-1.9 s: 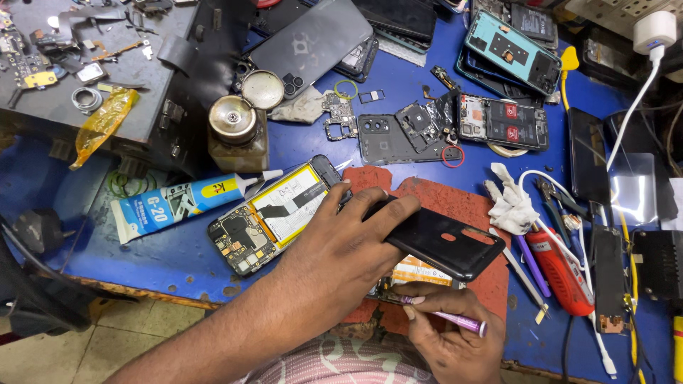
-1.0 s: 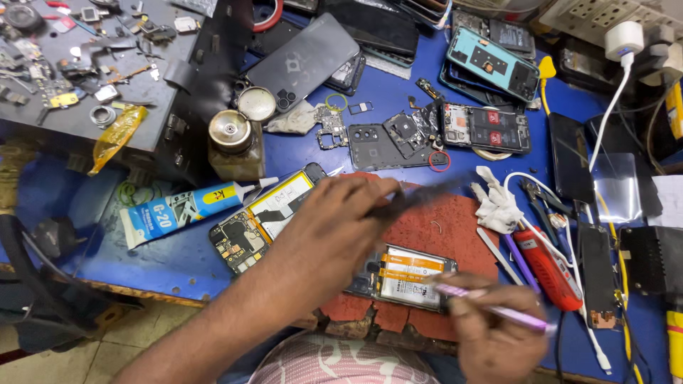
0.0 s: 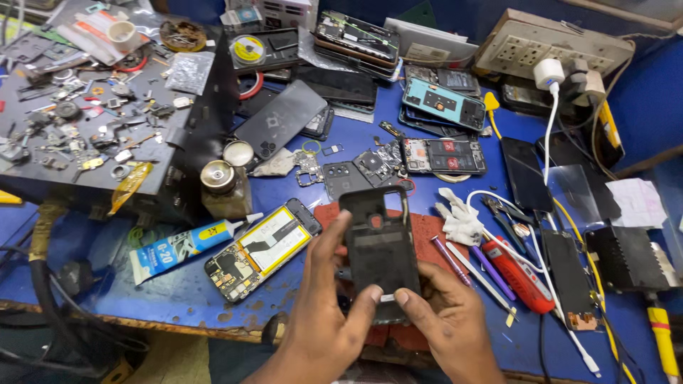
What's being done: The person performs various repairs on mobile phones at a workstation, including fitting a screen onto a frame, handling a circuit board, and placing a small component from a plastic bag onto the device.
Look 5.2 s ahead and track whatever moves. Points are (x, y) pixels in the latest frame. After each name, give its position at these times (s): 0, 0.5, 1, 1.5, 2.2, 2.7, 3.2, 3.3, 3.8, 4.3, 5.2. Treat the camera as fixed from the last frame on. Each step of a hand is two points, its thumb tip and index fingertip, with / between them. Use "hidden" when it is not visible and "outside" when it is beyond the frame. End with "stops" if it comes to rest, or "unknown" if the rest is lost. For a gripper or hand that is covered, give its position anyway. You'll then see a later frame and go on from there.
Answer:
black phone back cover: (381, 252) (363, 255) (359, 251) (354, 251) (378, 268) (380, 272) (370, 292) (362, 291) (358, 287) (363, 287) hidden
black Samsung Galaxy phone: (368, 299) (368, 299) (368, 299) (368, 299) (368, 299) (368, 299) (370, 296) (362, 295) (358, 289) (362, 290) (381, 294)
left hand: (372, 295)/(334, 214) (358, 257)/(364, 254) (346, 259)/(355, 262) (356, 265)/(347, 266) (360, 286)/(358, 277) (319, 281)/(343, 281) (288, 297)/(290, 280) (302, 304)/(301, 283) (322, 311)/(328, 279) (326, 313)/(331, 275) (358, 301)/(367, 278)
right hand: (399, 297)/(396, 270) (389, 298)/(389, 265) (395, 302)/(387, 267) (393, 303)/(381, 267) (393, 329)/(388, 269) (398, 332)/(391, 273) (393, 341)/(368, 305) (393, 341)/(366, 306) (393, 335)/(366, 302) (392, 330)/(369, 298) (401, 313)/(394, 282)

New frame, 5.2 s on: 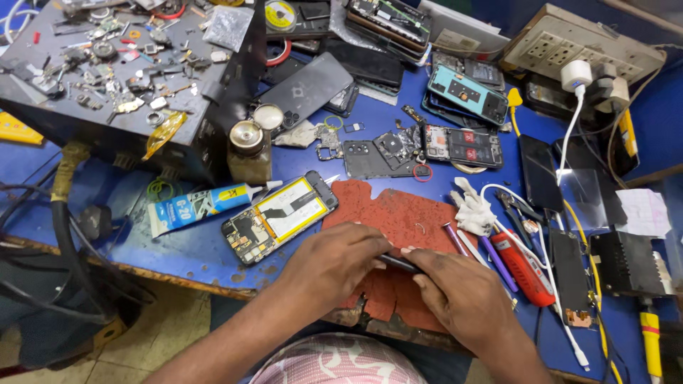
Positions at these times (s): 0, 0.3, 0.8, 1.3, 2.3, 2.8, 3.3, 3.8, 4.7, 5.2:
black Samsung Galaxy phone: (397, 262) (399, 248) (402, 237) (403, 234) (423, 239) (444, 251) (444, 246) (437, 249) (435, 259) (421, 245)
left hand: (374, 266)/(387, 245) (373, 248)/(386, 235) (395, 244)/(400, 230) (398, 241)/(402, 230) (393, 240)/(394, 226) (421, 250)/(418, 227) (423, 246)/(431, 228) (412, 245)/(424, 231) (415, 272)/(408, 264) (380, 253)/(398, 232)
right hand: (413, 284)/(410, 253) (411, 265)/(416, 244) (418, 254)/(426, 238) (420, 248)/(422, 233) (447, 263)/(452, 237) (459, 270)/(464, 251) (449, 278)/(457, 247) (448, 264)/(455, 262) (444, 274)/(450, 259) (444, 268)/(450, 255)

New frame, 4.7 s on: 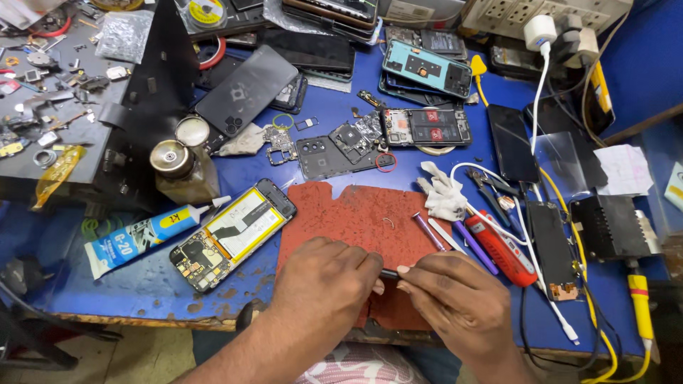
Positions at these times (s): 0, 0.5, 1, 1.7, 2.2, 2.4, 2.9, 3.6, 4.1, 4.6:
black Samsung Galaxy phone: (388, 275) (373, 264) (347, 258) (343, 258) (352, 275) (350, 279) (347, 285) (355, 276) (362, 294) (354, 318)
left hand: (374, 286)/(366, 278) (334, 271)/(350, 245) (338, 260)/(337, 243) (337, 263)/(334, 245) (322, 261)/(322, 248) (324, 266)/(325, 254) (321, 271)/(323, 255) (335, 260)/(346, 218) (356, 331)/(322, 207) (348, 324)/(337, 244)
right hand: (406, 282)/(410, 267) (406, 275)/(409, 262) (369, 267)/(370, 251) (367, 269)/(364, 249) (378, 281)/(376, 255) (374, 288)/(367, 262) (375, 292)/(361, 259) (363, 292)/(359, 250) (384, 287)/(345, 263) (373, 320)/(329, 276)

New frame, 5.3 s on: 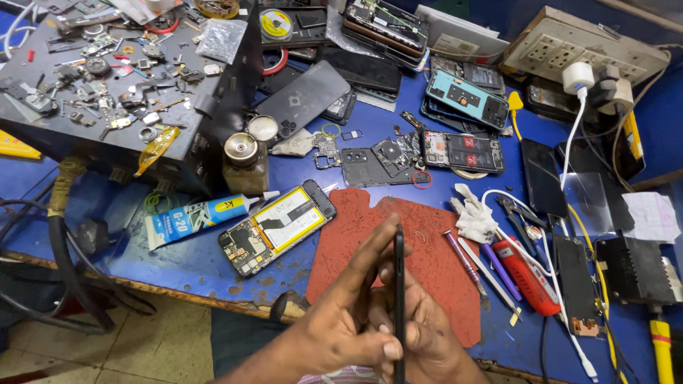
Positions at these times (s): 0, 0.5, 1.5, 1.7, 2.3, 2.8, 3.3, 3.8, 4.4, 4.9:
black Samsung Galaxy phone: (399, 299) (403, 290) (363, 296) (366, 303) (369, 310) stops
left hand: (399, 349)/(390, 226) (391, 343)/(394, 244) (358, 276)/(364, 264) (365, 283)/(362, 267) (368, 287)/(366, 274) (370, 289)/(367, 274) (377, 287)/(373, 271) (379, 285)/(377, 269) stops
right hand: (414, 333)/(382, 275) (419, 305)/(387, 257) (402, 303)/(394, 289) (400, 303)/(398, 302) (395, 311)/(401, 312) (397, 311)/(405, 313) (403, 308)/(412, 311) (405, 304)/(415, 309) stops

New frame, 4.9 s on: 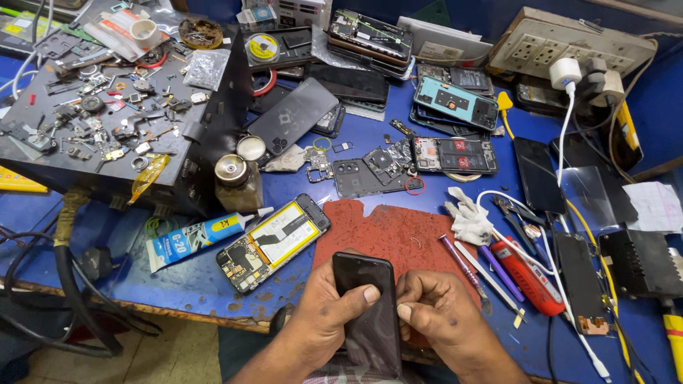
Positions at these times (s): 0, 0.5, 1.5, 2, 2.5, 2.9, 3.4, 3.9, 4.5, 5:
black Samsung Galaxy phone: (367, 314) (370, 311) (370, 312) (367, 274) (379, 258) (387, 309) (411, 281) (404, 258) (460, 250) (456, 252)
pink precision screwdriver: (463, 266) (463, 266) (463, 266) (463, 266) (463, 266) (463, 266) (463, 266) hidden hidden (473, 233)
opened phone with yellow-edged battery: (272, 243) (272, 243) (272, 243) (272, 243) (272, 243) (272, 243) (272, 243) (272, 243) (252, 242) (266, 247)
left hand: (373, 291)/(374, 278) (375, 290)/(376, 278) (376, 289)/(377, 277) (339, 233)/(359, 222) (468, 372)/(501, 316) (423, 207)/(462, 155) (366, 250)/(381, 235) (343, 263)/(346, 227) (213, 285)/(204, 263) (253, 287)/(213, 243)
right hand: (401, 307)/(412, 312) (403, 308)/(414, 312) (402, 306)/(415, 311) (388, 307)/(376, 270) (411, 302)/(380, 268) (441, 306)/(384, 289) (448, 274)/(418, 253) (403, 302)/(419, 231) (450, 279)/(485, 232) (445, 282)/(472, 237)

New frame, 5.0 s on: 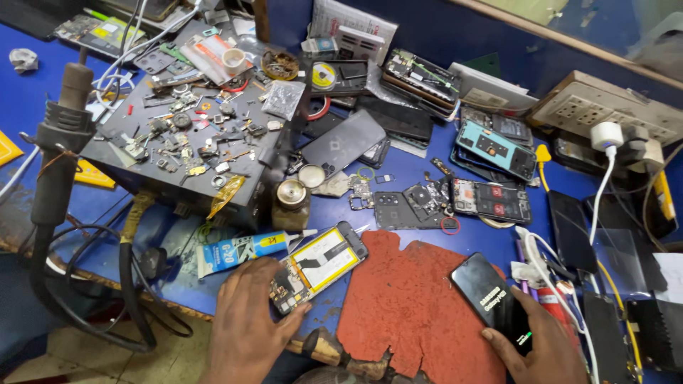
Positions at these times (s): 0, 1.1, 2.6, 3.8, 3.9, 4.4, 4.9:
black Samsung Galaxy phone: (496, 302) (594, 297) (588, 286) stops
pink precision screwdriver: (515, 286) (533, 317) stops
opened phone with yellow-edged battery: (317, 268) (449, 310) (413, 292) (424, 292) stops
left hand: (305, 306)/(278, 259) (411, 339)/(396, 270) (382, 319)/(387, 266) (376, 289)/(383, 268) (378, 291)/(383, 266) (374, 288)/(384, 267) (379, 287)/(392, 263)
right hand: (482, 330)/(514, 289) (578, 319)/(625, 298) (429, 326)/(434, 275) (438, 328)/(451, 273) stops

